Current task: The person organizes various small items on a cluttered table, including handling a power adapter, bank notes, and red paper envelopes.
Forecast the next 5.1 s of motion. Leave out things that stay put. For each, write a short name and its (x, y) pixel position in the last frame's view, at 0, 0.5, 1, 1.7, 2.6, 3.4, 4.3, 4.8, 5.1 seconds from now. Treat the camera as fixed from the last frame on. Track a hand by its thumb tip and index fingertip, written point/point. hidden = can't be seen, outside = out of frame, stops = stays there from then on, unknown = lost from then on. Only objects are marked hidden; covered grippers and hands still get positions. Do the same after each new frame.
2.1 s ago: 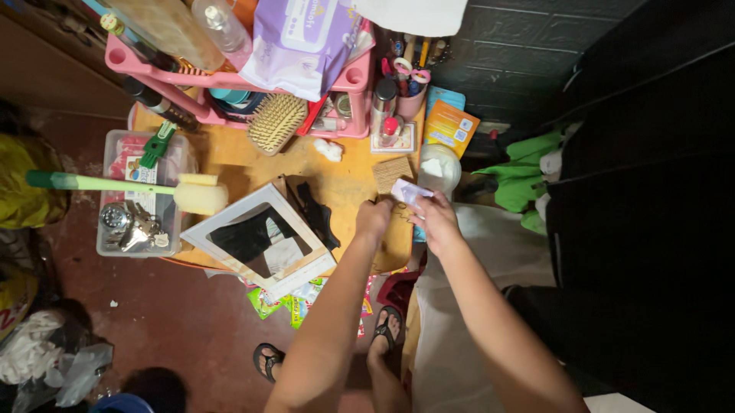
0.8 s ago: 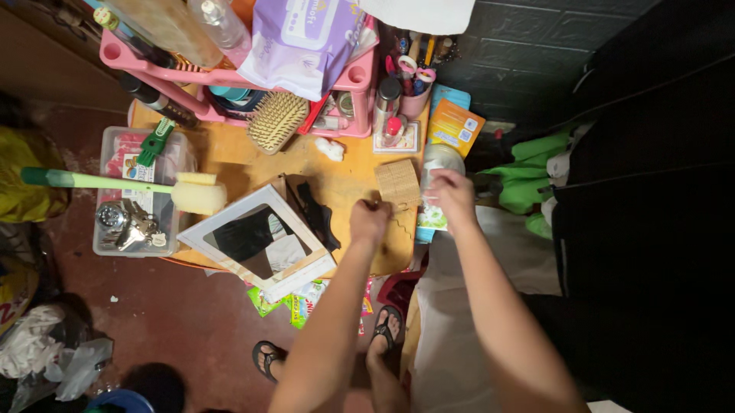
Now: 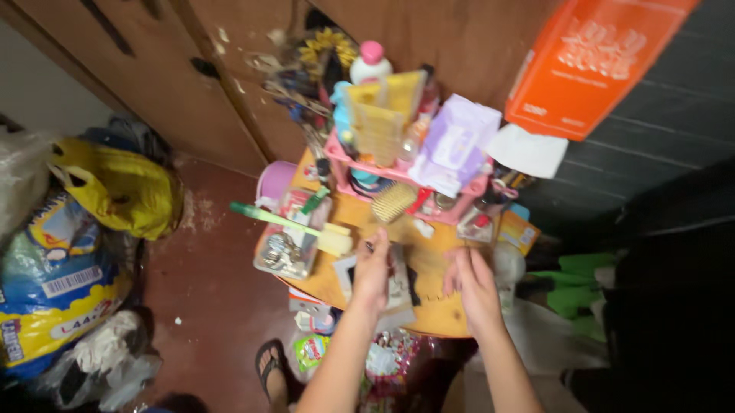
white folding mirror: (377, 289) (377, 289) (377, 289) (377, 289) (377, 289) (377, 289) (381, 274) (388, 282) (388, 283)
left hand: (382, 234)/(385, 243) (275, 178)/(284, 153) (252, 145)/(257, 140) (249, 106)/(250, 106) (263, 129)/(264, 122) (290, 137)/(301, 119) (347, 289)/(357, 258) (362, 272)/(361, 265) (358, 269)/(354, 263)
right hand: (463, 256)/(446, 258) (339, 163)/(328, 164) (290, 140)/(288, 136) (302, 166)/(301, 162) (337, 143)/(340, 120) (316, 157)/(318, 118) (386, 352)/(396, 344) (420, 324)/(426, 324) (432, 309)/(445, 301)

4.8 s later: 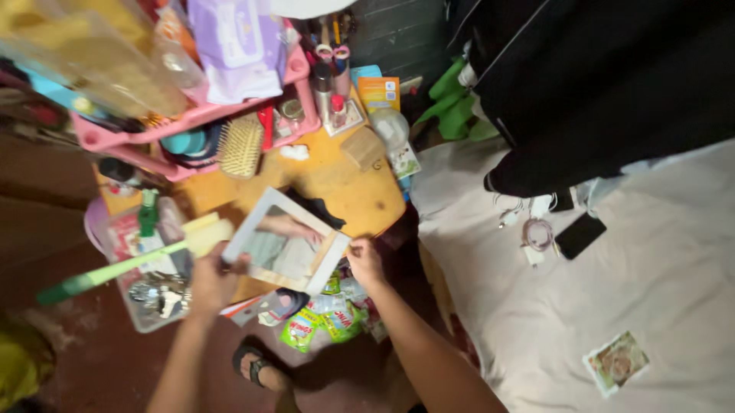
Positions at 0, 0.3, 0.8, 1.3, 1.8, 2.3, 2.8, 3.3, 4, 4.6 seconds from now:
white folding mirror: (287, 243) (285, 243) (282, 236) (273, 239) (265, 245) (253, 242) (258, 245) (277, 256) (297, 247) (325, 264)
black bat-shaped plastic piece: (316, 208) (314, 215) (322, 205) (359, 185) (347, 184) stops
left hand: (246, 258)/(241, 253) (237, 259)/(230, 257) (221, 248)/(217, 238) (224, 248)/(218, 241) (221, 253)/(214, 249) (203, 249)/(197, 252) (226, 256)/(223, 254) (248, 269)/(242, 265) (249, 239)/(234, 234) (337, 332)/(338, 303)
right hand: (345, 250)/(350, 246) (341, 231)/(345, 215) (342, 217)/(350, 218) (391, 181)/(392, 177) (336, 213)/(336, 209) (328, 225)/(324, 220) (311, 241)/(319, 249) (342, 272)/(337, 265) (360, 280)/(362, 273) (353, 279)/(356, 276)

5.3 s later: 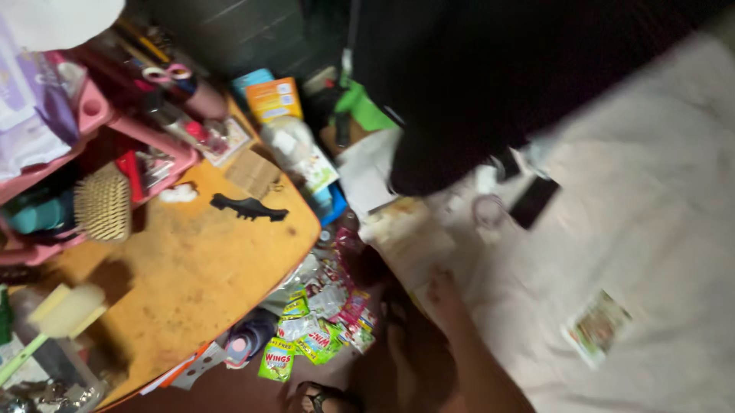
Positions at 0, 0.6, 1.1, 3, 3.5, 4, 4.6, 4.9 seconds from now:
small wooden box: (253, 174) (253, 174) (261, 177) (484, 264) (476, 266) stops
white folding mirror: (411, 243) (421, 217) (411, 216) stops
wooden paddle hairbrush: (103, 204) (103, 204) (103, 204) (103, 204) (113, 199) (178, 279) (355, 290) (435, 218)
left hand: (316, 396)/(312, 370) (297, 252)/(286, 238) (296, 195)/(279, 155) (325, 239)/(322, 234) (153, 220)/(93, 198) (195, 306)/(180, 296) (311, 310)/(346, 298) (281, 280)/(298, 274)
right hand: (436, 267)/(435, 268) (437, 249)/(439, 254) (348, 222)/(343, 221) (462, 261)/(455, 263) (363, 243)/(362, 230) (284, 225)/(269, 202) (382, 255)/(370, 235) (447, 261)/(452, 253)

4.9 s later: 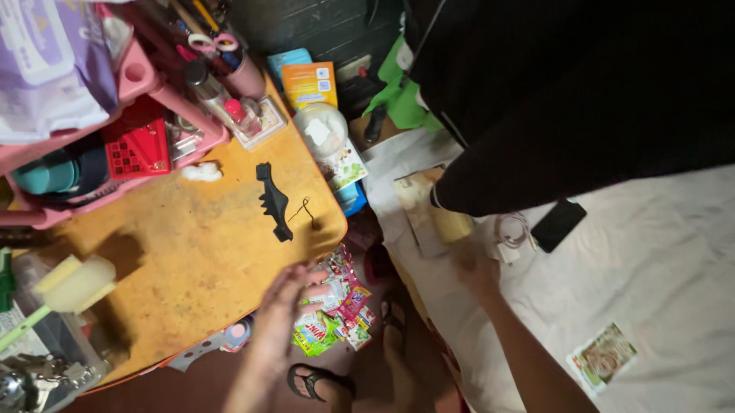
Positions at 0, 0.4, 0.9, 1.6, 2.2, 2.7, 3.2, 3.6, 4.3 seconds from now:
wooden paddle hairbrush: (450, 216) (446, 185) (438, 187) stops
loose red envelope with gold pattern: hidden hidden hidden (240, 292) (230, 392) outside outside outside outside
red envelopes in clear plastic sleeve: (137, 145) (137, 145) (144, 147) (135, 365) outside outside outside hidden outside
left hand: (296, 269)/(312, 262) (218, 223)/(195, 206) (189, 165)/(158, 141) (273, 393)/(229, 362) outside outside outside outside outside
right hand: (455, 259)/(460, 252) (461, 229)/(466, 228) (391, 285)/(393, 275) (235, 329)/(232, 309) outside/(221, 379) outside/(179, 372) outside outside outside

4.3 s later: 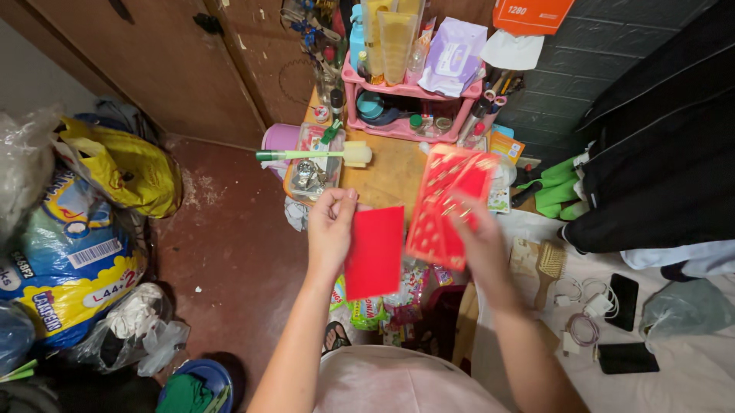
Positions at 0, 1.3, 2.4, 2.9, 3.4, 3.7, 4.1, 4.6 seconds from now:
loose red envelope with gold pattern: (450, 206) (433, 170) (436, 183) (422, 185) (417, 181) (461, 163) (430, 165) (375, 222)
red envelopes in clear plastic sleeve: (373, 252) (397, 304) (401, 311) (403, 312) (402, 310) (403, 305) (402, 303) (410, 328)
left hand: (352, 193)/(357, 200) (373, 222)/(387, 224) (374, 226)/(390, 225) (368, 225)/(386, 230) (368, 222)/(391, 221) (385, 229)/(395, 224) (383, 232)/(373, 211) (408, 254)/(397, 221)
right hand: (449, 218)/(455, 193) (425, 192)/(446, 157) (435, 205)/(446, 170) (428, 203)/(424, 168) (421, 196)/(418, 161) (458, 172)/(487, 112) (437, 193)/(444, 110) (361, 254)/(370, 199)

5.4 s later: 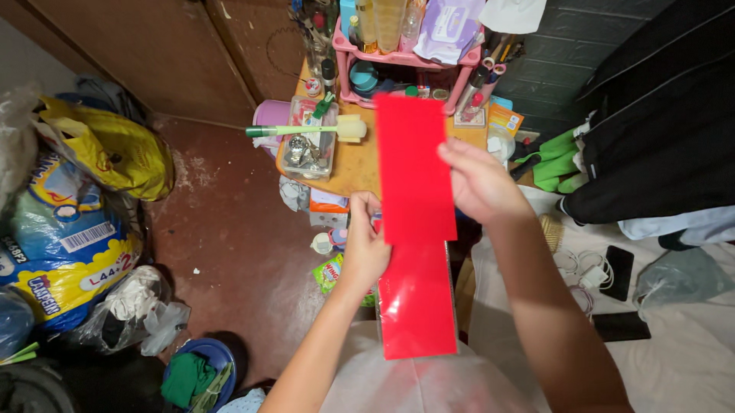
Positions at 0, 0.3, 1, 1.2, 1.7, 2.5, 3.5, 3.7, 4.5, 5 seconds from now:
loose red envelope with gold pattern: (415, 169) (451, 158) (463, 149) (468, 148) (469, 147) (455, 160) (441, 153) (438, 153) (426, 160) (424, 162)
red envelopes in clear plastic sleeve: (416, 296) (415, 296) (415, 296) (420, 297) (421, 296) (421, 300) (425, 301) stops
left hand: (398, 213)/(382, 201) (391, 219)/(385, 205) (383, 215)/(374, 202) (389, 217)/(392, 220) (391, 217)/(399, 211) (385, 221)/(398, 211) (378, 227)/(397, 214) (378, 228)/(394, 215) (391, 248)/(390, 225) (389, 248)/(385, 232)
right hand: (446, 148)/(425, 137) (477, 171)/(459, 140) (478, 166)/(477, 131) (482, 168)/(494, 127) (481, 169)/(502, 126) (471, 173)/(482, 125) (454, 156)/(451, 100) (452, 154)/(450, 96) (440, 160)/(437, 103) (438, 159)/(438, 107)

